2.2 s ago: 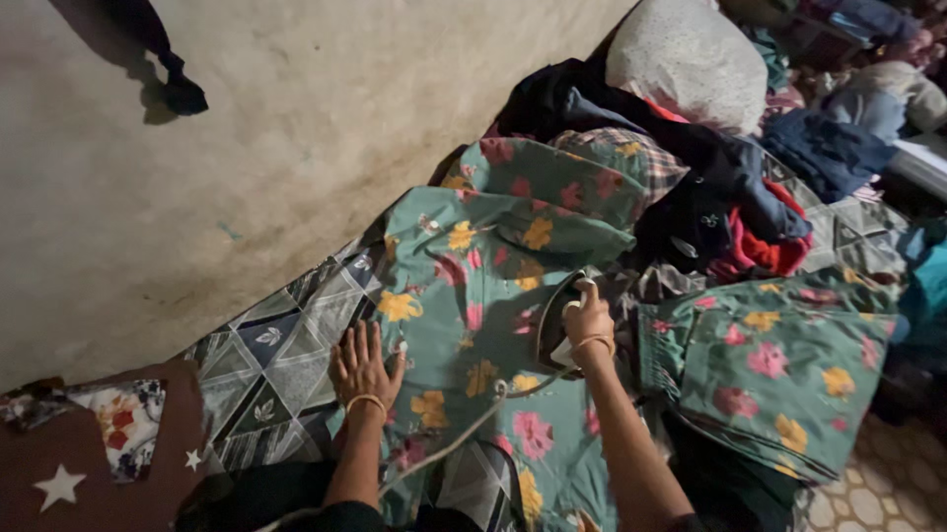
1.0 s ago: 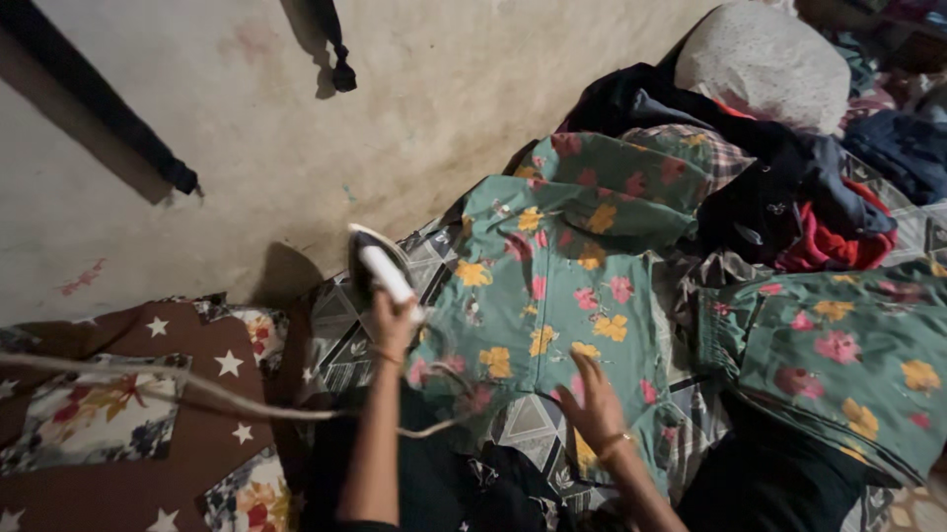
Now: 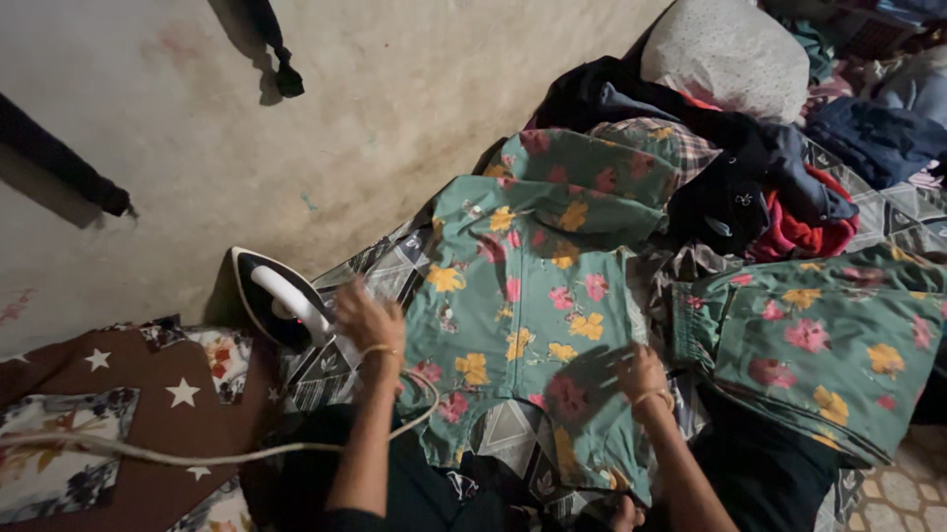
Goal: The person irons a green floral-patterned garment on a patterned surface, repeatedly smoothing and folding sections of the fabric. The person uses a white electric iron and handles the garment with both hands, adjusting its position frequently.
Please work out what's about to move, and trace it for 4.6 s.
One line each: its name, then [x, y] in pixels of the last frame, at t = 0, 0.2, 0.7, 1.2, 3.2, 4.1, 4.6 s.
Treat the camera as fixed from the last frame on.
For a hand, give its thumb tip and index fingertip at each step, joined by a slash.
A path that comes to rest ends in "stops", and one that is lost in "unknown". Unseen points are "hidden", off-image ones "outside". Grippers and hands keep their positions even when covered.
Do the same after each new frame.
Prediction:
white and black electric iron: [283, 300] [283, 300] [283, 300] [283, 300] [283, 300] [272, 300] [216, 280]
green floral tunic: [525, 281] [526, 285] [542, 293] [553, 416] [528, 352] [529, 364] [529, 364]
left hand: [390, 302]/[357, 280] [432, 291]/[404, 282] [429, 319]/[415, 306] outside/[409, 518] [500, 309]/[491, 280] [322, 306]/[300, 312] [265, 317]/[232, 305]
right hand: [613, 355]/[629, 335] [623, 316]/[639, 310] [665, 348]/[671, 348] outside [555, 322]/[575, 293] [514, 430]/[513, 384] [512, 422]/[513, 380]

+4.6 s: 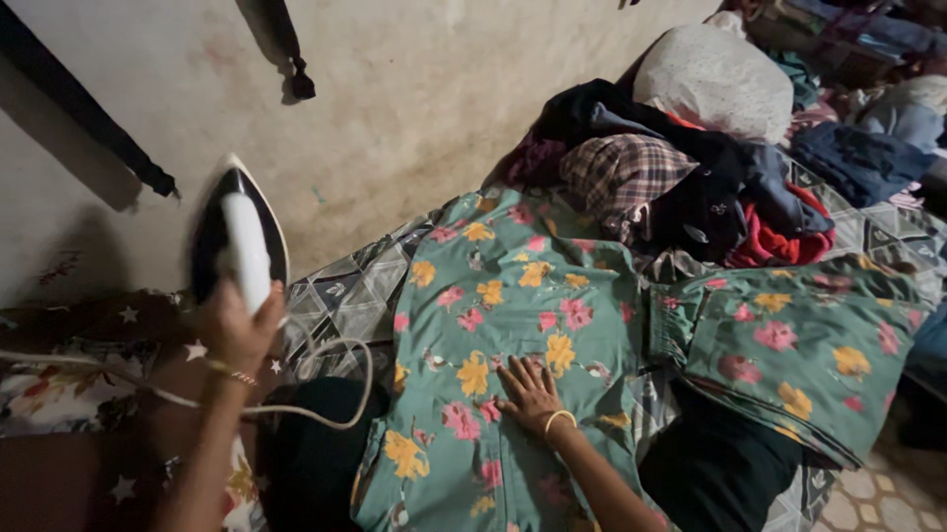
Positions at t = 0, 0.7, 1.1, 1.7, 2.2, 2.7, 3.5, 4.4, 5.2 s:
white and black electric iron: [241, 248] [520, 376] [520, 378] [523, 360] [542, 377] [555, 326] [607, 383] [537, 335] [458, 348]
left hand: [280, 283]/[252, 273] [530, 335]/[529, 345] [499, 346]/[491, 341] [421, 334]/[420, 306] [420, 342]/[422, 320] [412, 337]/[415, 314] [422, 348]/[402, 309] [415, 338]/[410, 308] [411, 327]/[398, 302]
right hand: [500, 405]/[503, 367] [598, 390]/[595, 373] [522, 366]/[543, 342] [533, 360]/[536, 330] [552, 381]/[556, 346] [565, 316]/[567, 296] [621, 374]/[632, 350] [548, 326]/[555, 303] [463, 346]/[456, 320]

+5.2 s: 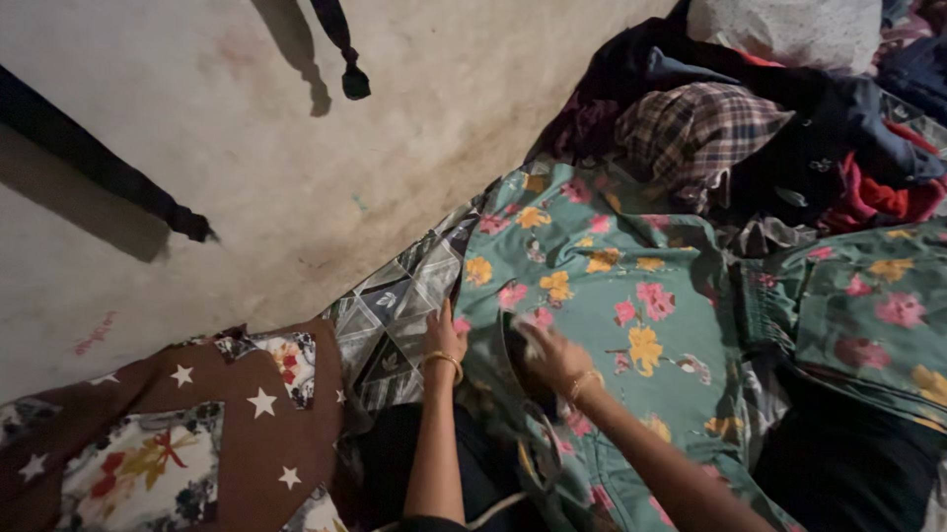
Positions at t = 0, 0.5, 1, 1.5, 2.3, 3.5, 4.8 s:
white and black electric iron: [528, 358] [489, 339] [506, 370] [596, 336] [690, 408] [335, 286] [335, 299]
green floral tunic: [592, 340] [592, 340] [592, 340] [592, 340] [592, 340] [592, 340] [605, 401]
left hand: [463, 327]/[446, 301] [450, 308]/[427, 293] [451, 302]/[433, 290] [471, 333]/[448, 300] [487, 333]/[472, 314] [361, 290]/[339, 286] [458, 454]/[453, 399]
right hand: [530, 352]/[519, 323] [486, 337]/[472, 308] [507, 374]/[491, 344] [606, 324]/[601, 296] [702, 381]/[716, 349] [702, 380]/[703, 358] [803, 504]/[772, 480]

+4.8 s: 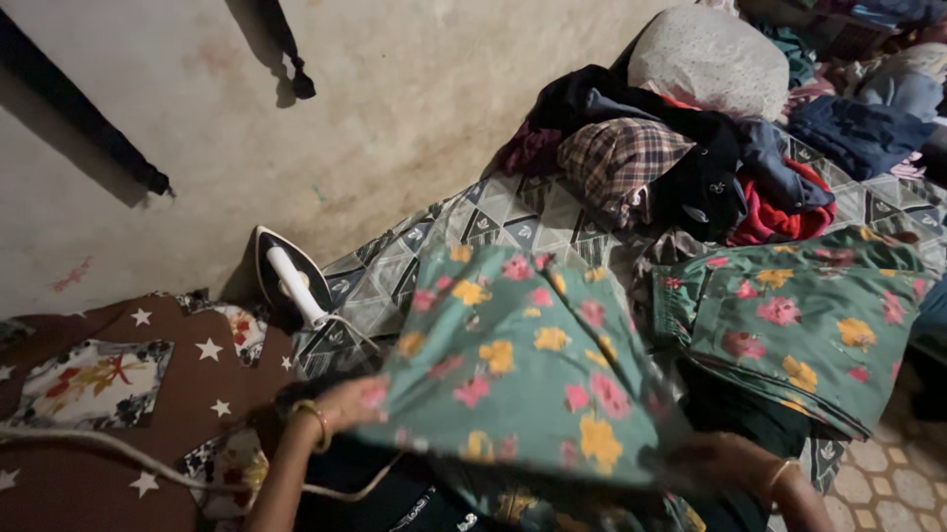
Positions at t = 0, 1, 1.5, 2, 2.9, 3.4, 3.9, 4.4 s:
white and black electric iron: [293, 281] [293, 281] [293, 281] [293, 281] [287, 286] [189, 186] [309, 267] [496, 375]
green floral tunic: [521, 377] [525, 385] [521, 368] [510, 360] [522, 356] stops
left hand: [388, 421]/[390, 376] [435, 293]/[421, 302] [410, 261]/[401, 263] [476, 328]/[477, 299] [315, 290]/[287, 280] [238, 264]/[187, 235] [290, 270]/[278, 243] [511, 341]/[515, 350]
right hand: [690, 470]/[669, 453] [599, 309]/[610, 298] [626, 277]/[640, 278] [497, 332]/[502, 303] [529, 425]/[521, 397] [501, 459]/[494, 427] [515, 462]/[497, 443] [538, 391]/[548, 368]

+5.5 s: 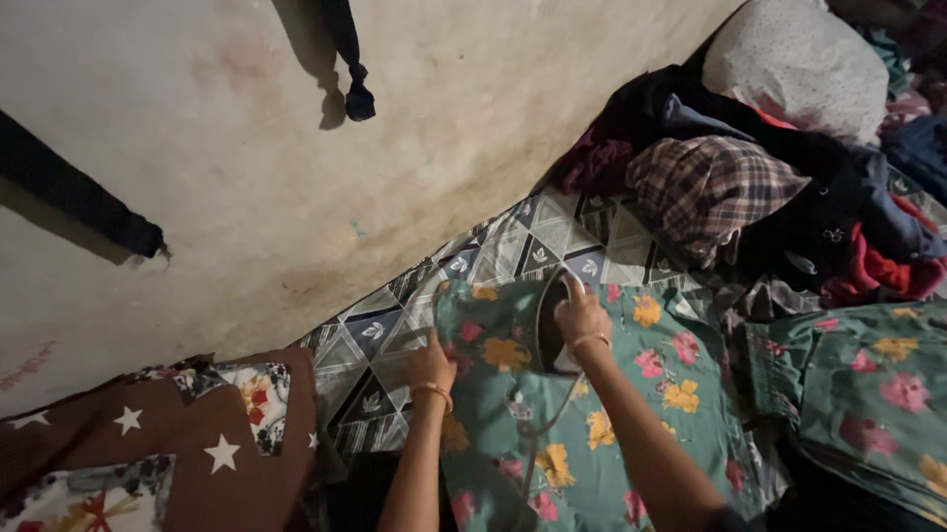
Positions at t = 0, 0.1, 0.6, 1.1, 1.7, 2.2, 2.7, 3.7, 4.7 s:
white and black electric iron: [561, 321] [558, 361] [523, 321] [500, 352] [473, 367] [465, 400] [513, 359] [673, 345] [671, 379]
left hand: [454, 361]/[435, 333] [455, 362]/[431, 329] [455, 349]/[442, 341] [454, 338]/[456, 321] [433, 315]/[419, 303] [420, 309]/[415, 305] [446, 321]/[445, 314] [485, 357]/[458, 322] [465, 330]/[426, 303]
right hand: [567, 305]/[568, 276] [566, 345]/[567, 311] [528, 306]/[528, 276] [502, 333]/[502, 302] [472, 355]/[469, 324] [464, 399]/[460, 365] [516, 348]/[511, 324] [689, 326]/[695, 302] [682, 368]/[684, 336]

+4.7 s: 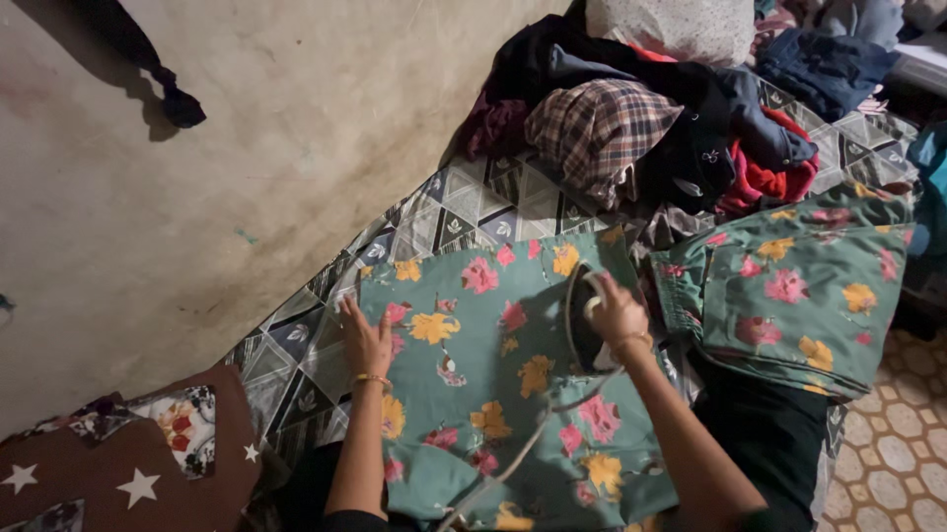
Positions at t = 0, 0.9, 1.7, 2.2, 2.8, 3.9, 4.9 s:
white and black electric iron: [590, 318] [564, 318] [431, 328] [479, 320] [515, 316] [534, 280] [616, 374]
left hand: [388, 313]/[343, 295] [381, 350]/[335, 332] [385, 354]/[347, 337] [370, 348]/[337, 338] [378, 313]/[345, 291] [404, 318]/[390, 293] [403, 321]/[363, 303]
right hand: [595, 305]/[591, 275] [570, 302]/[570, 275] [430, 311]/[418, 291] [478, 307]/[470, 273] [517, 300]/[509, 273] [543, 256]/[539, 236] [628, 354]/[633, 329]

